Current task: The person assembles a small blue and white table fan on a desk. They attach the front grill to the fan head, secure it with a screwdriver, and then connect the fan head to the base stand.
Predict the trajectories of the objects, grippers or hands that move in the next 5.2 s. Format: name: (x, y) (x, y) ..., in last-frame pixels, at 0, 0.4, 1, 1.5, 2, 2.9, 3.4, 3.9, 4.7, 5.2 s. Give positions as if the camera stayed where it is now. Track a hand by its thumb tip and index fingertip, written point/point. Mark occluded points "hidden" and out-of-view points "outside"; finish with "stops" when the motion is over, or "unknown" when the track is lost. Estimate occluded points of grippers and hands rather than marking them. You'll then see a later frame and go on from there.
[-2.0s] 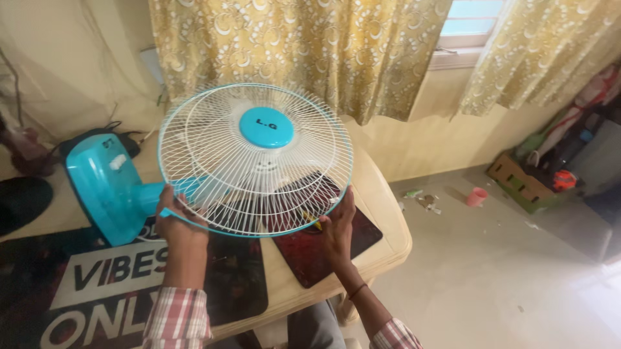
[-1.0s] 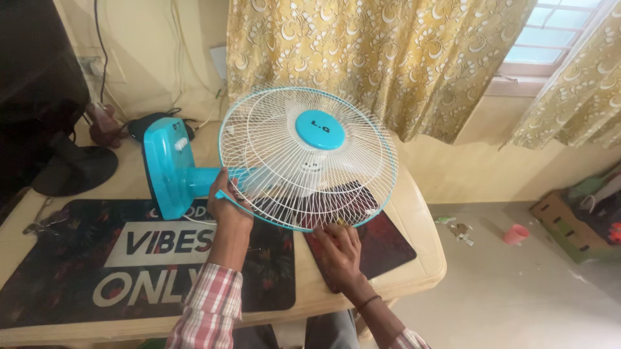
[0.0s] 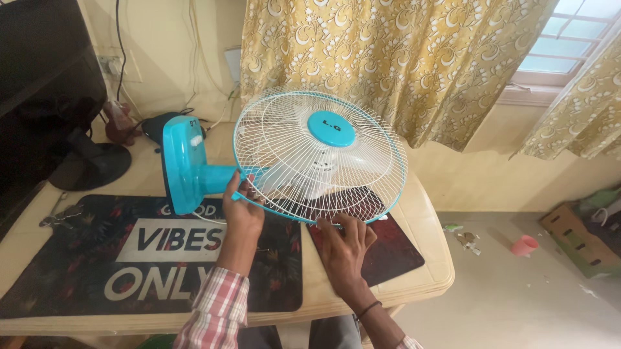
small metal screw: (264, 250) (264, 250) (264, 250) (264, 250) (264, 250) (264, 250) (264, 250) hidden hidden (308, 199)
left hand: (235, 176)/(242, 171) (241, 178)/(247, 173) (238, 180)/(241, 175) (240, 181)/(241, 179) (235, 187)/(244, 180) (253, 186)/(246, 176) (254, 185)/(246, 176) (262, 189)/(253, 181) (294, 196)/(287, 190) (291, 197)/(286, 192)
right hand: (322, 229)/(320, 221) (324, 230)/(324, 219) (319, 228)/(323, 220) (323, 225)/(323, 220) (323, 226)/(327, 223) (318, 228)/(324, 222) (339, 232)/(337, 216) (272, 253)/(269, 247) (346, 224)/(347, 215) (314, 205)/(312, 199)

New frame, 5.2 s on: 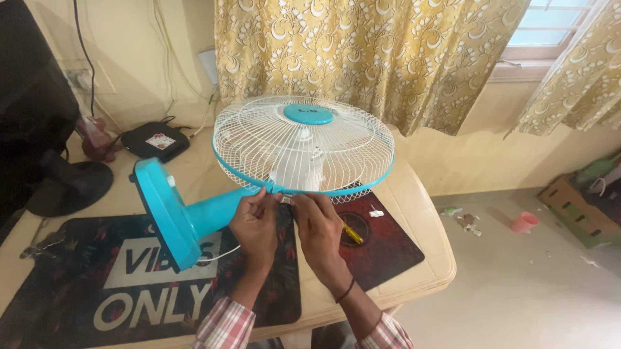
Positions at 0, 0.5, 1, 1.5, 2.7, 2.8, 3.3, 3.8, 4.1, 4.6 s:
right hand: (298, 203)/(296, 197) (289, 198)/(286, 189) (291, 197)/(292, 193) (286, 202)/(287, 192) (283, 211)/(274, 198) (286, 211)/(275, 197) (277, 202)/(264, 188) (273, 203)/(266, 194) (270, 203)/(264, 192) (274, 203)/(261, 192)

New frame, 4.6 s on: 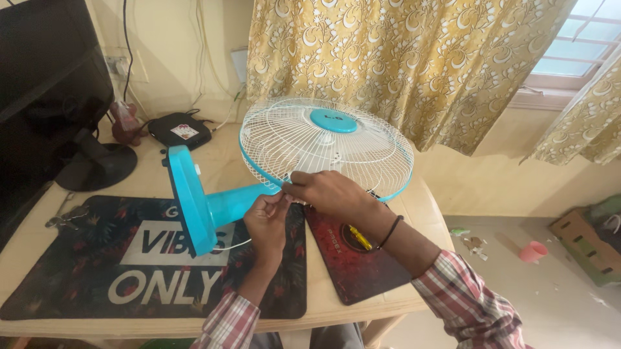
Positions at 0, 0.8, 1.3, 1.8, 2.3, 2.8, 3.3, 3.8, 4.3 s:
left hand: (288, 197)/(286, 196) (290, 201)/(286, 197) (276, 211)/(275, 208) (266, 251)/(267, 244) (262, 248)/(264, 240) (280, 208)/(270, 203) (299, 200)/(288, 199) (298, 204)/(291, 193) (301, 203)/(292, 193)
right hand: (297, 200)/(286, 189) (300, 202)/(289, 193) (303, 203)/(287, 190) (304, 202)/(287, 189) (308, 200)/(290, 187) (325, 207)/(297, 192) (331, 208)/(305, 193) stops

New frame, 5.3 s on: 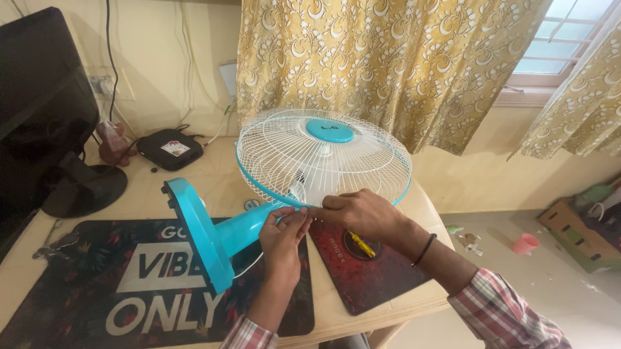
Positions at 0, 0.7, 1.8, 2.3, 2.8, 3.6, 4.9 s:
left hand: (302, 211)/(294, 209) (304, 213)/(310, 217) (304, 213)/(309, 219) (306, 216)/(308, 217) (306, 217)/(305, 214) stops

